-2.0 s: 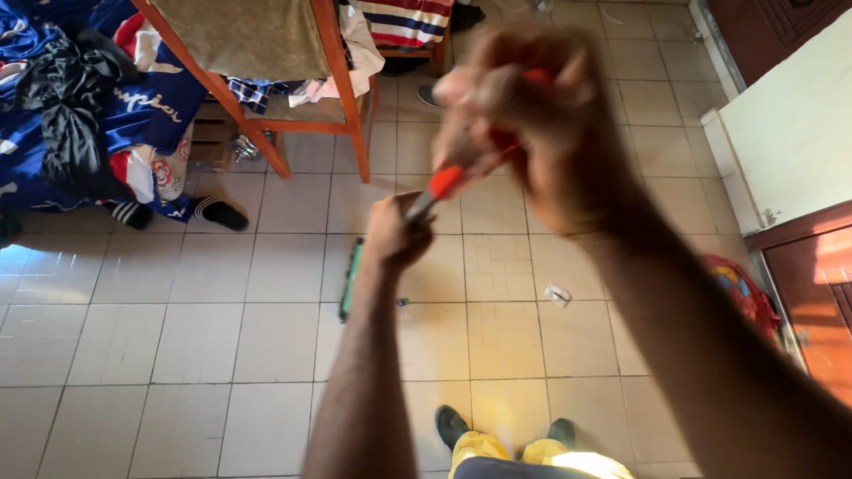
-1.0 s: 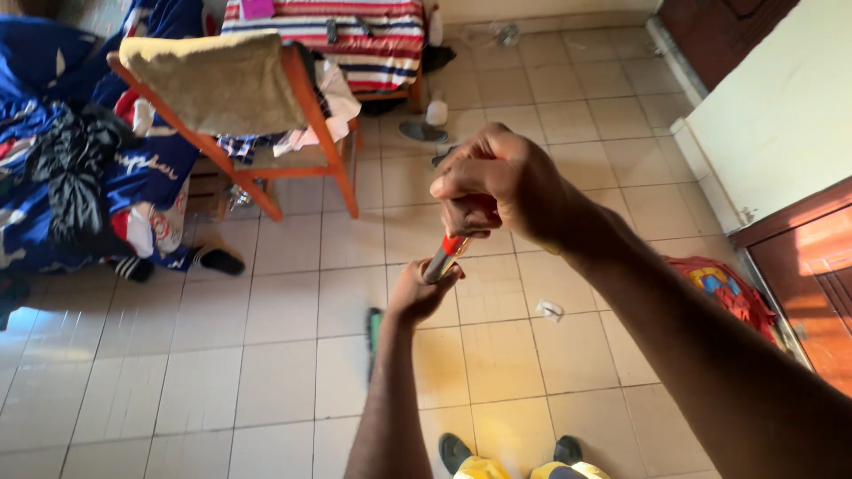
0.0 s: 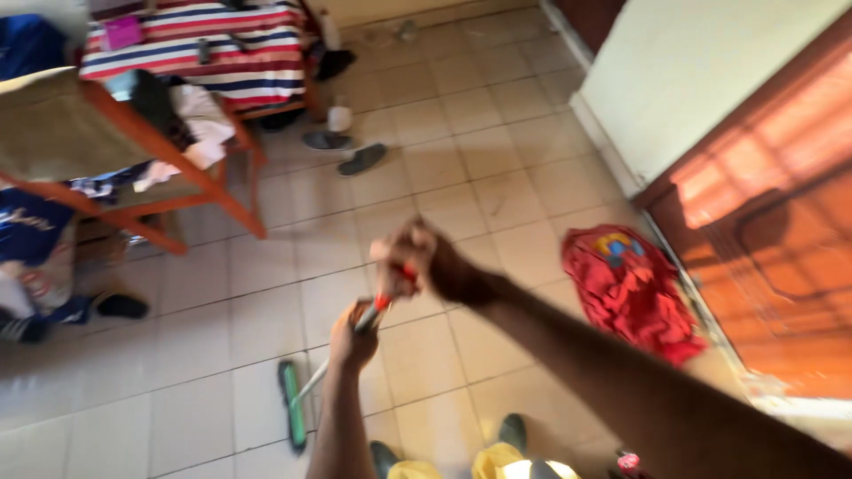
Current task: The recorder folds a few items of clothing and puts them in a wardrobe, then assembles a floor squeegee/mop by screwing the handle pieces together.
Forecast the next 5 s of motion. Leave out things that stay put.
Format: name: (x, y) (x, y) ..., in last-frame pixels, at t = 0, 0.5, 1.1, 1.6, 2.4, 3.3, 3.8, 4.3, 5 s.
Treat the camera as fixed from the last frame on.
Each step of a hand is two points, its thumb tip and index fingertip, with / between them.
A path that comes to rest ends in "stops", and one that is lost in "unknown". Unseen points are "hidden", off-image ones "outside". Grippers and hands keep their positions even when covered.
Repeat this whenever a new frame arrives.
broom with green head and red grip: (359, 323) (431, 247) (366, 250) (399, 96) (416, 110) (482, 122) (537, 56) (516, 38) (450, 154)
left hand: (375, 316)/(375, 304) (429, 255)/(418, 252) (373, 269)/(377, 266) (401, 140)/(401, 129) (424, 137)/(422, 129) (462, 158)/(454, 161) (516, 82)/(513, 89) (483, 90)/(482, 100) (444, 184)/(438, 176)
right hand: (374, 248)/(403, 285) (441, 165)/(478, 211) (400, 155)/(408, 186) outside (440, 29)/(462, 43) (524, 52)/(529, 65) outside outside (465, 47)/(493, 57)

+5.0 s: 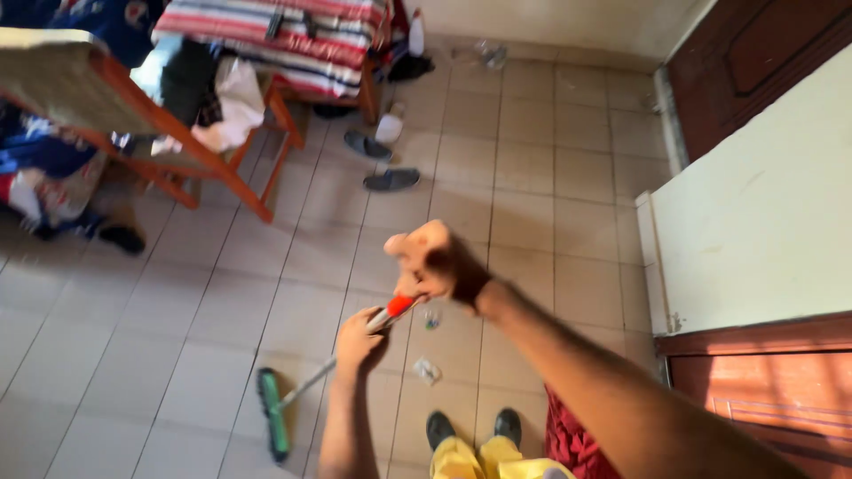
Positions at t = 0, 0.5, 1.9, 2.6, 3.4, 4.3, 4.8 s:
broom with green head and red grip: (366, 330) (355, 255) (594, 150) (651, 123) (583, 187) (676, 64) (492, 153)
left hand: (382, 324)/(382, 310) (376, 256)/(366, 271) (542, 184)/(543, 191) (606, 154)/(617, 147) (558, 207)/(540, 200) (625, 98)/(623, 92) (470, 179)/(468, 167)
right hand: (390, 249)/(426, 273) (329, 170)/(338, 192) (670, 76)/(683, 95) (709, 34)/(735, 39) (642, 126)/(655, 136) outside (548, 93)/(556, 108)

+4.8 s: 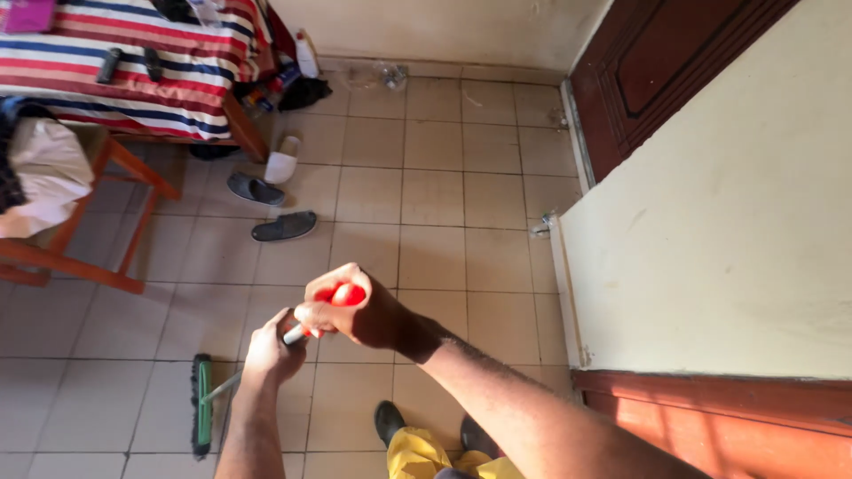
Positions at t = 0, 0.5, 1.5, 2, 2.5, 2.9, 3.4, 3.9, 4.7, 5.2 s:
broom with green head and red grip: (290, 337) (377, 182) (356, 232) (509, 140) (491, 161) (562, 90) (534, 103) (523, 132) (541, 53) outside
left hand: (303, 327)/(303, 309) (400, 195)/(415, 190) (369, 248)/(363, 233) (483, 172)/(487, 169) (474, 187)/(464, 174) (543, 108)/(540, 108) (505, 133)/(507, 136) (498, 170)/(496, 178) (527, 69)/(519, 76) (630, 59)/(598, 77)
right hand: (304, 315)/(321, 331) (342, 102)/(385, 113) (406, 164)/(409, 189) (579, 36)/(588, 67) (560, 72)/(567, 96) outside outside (564, 1)/(591, 22) outside outside

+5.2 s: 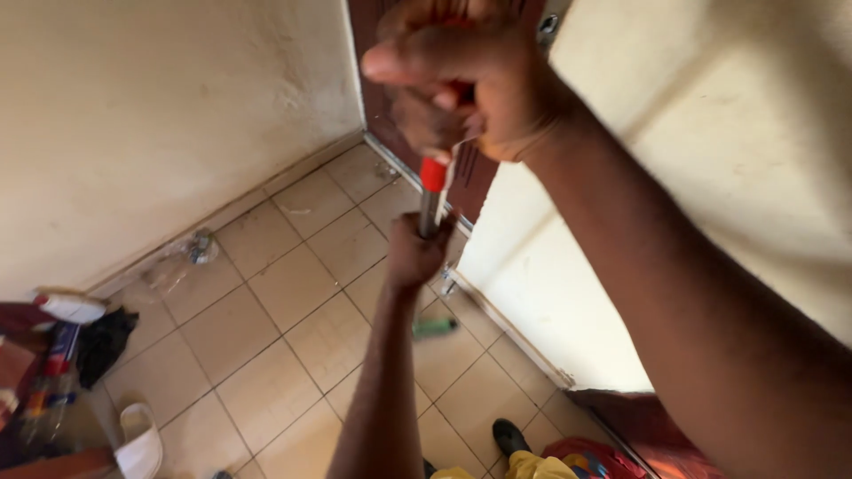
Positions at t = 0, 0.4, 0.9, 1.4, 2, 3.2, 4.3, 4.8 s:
broom with green head and red grip: (429, 217) (431, 238) (456, 217) (522, 198) (439, 144) (222, 270) (209, 105) (154, 203)
left hand: (455, 213)/(436, 246) (436, 238)/(427, 254) (431, 215)/(431, 202) (497, 218)/(493, 228) (436, 174)/(432, 184) (280, 275)/(260, 297) (240, 129)/(227, 123) (194, 230)/(165, 231)
right hand: (393, 64)/(467, 104) (387, 107)/(433, 136) (497, 145)/(510, 169) (547, 59)/(581, 66) outside/(482, 12) (89, 136)/(161, 147) outside (49, 83)/(94, 89)

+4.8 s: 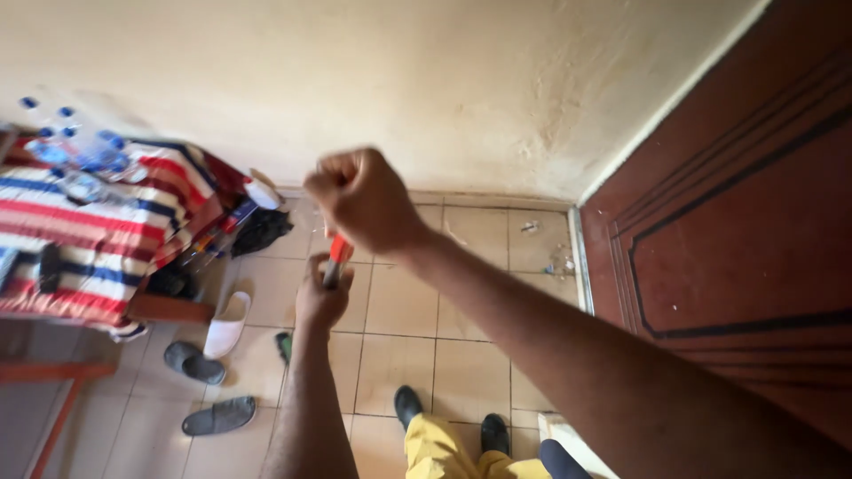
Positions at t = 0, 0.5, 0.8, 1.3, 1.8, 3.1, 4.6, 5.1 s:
broom with green head and red grip: (330, 275) (397, 197) (356, 185) (338, 240) (422, 197) (446, 214) (268, 82) (305, 72)
left hand: (351, 273)/(329, 257) (415, 207)/(404, 192) (388, 185)/(391, 187) (353, 249)/(363, 243) (425, 208)/(433, 203) (447, 197)/(440, 201) outside (7, 362)/(1, 374)
right hand: (310, 181)/(343, 213) (378, 61)/(395, 97) (255, 29)/(307, 66) (336, 134)/(363, 152) (417, 69)/(455, 99) (359, 107)/(395, 14) outside (304, 16)/(307, 12)

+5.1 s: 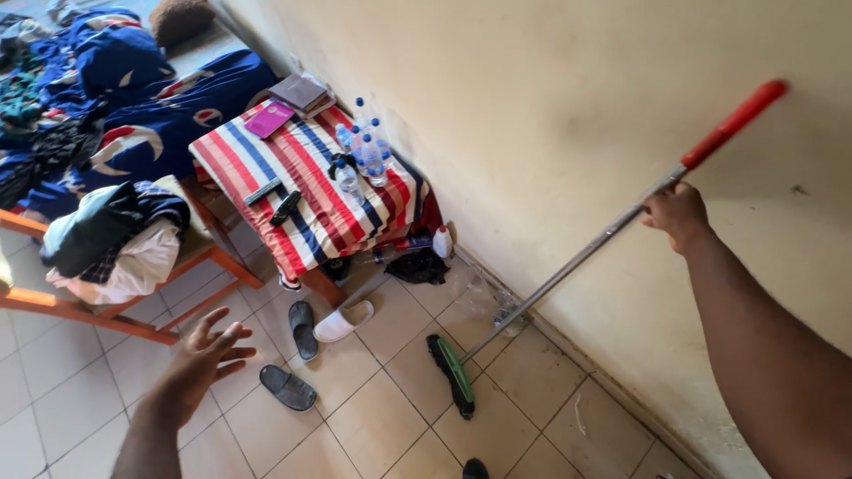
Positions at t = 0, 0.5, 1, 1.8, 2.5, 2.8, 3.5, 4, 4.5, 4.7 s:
broom with green head and red grip: (599, 242) (572, 272) (572, 272) hidden hidden hidden hidden hidden hidden hidden
folded grey-blue jeans: (93, 229) (93, 229) (93, 229) (93, 229) (93, 229) (93, 229) (128, 205) (109, 193) outside outside
left hand: (236, 327)/(227, 314) (145, 410)/(149, 398) outside outside outside outside outside outside outside outside
right hand: (643, 197)/(649, 194) (517, 249)/(517, 253) (331, 274)/(334, 273) (109, 223)/(121, 205) (53, 219)/(76, 200) (44, 207)/(72, 195) (128, 225)/(147, 236) (121, 204)/(139, 213) outside outside

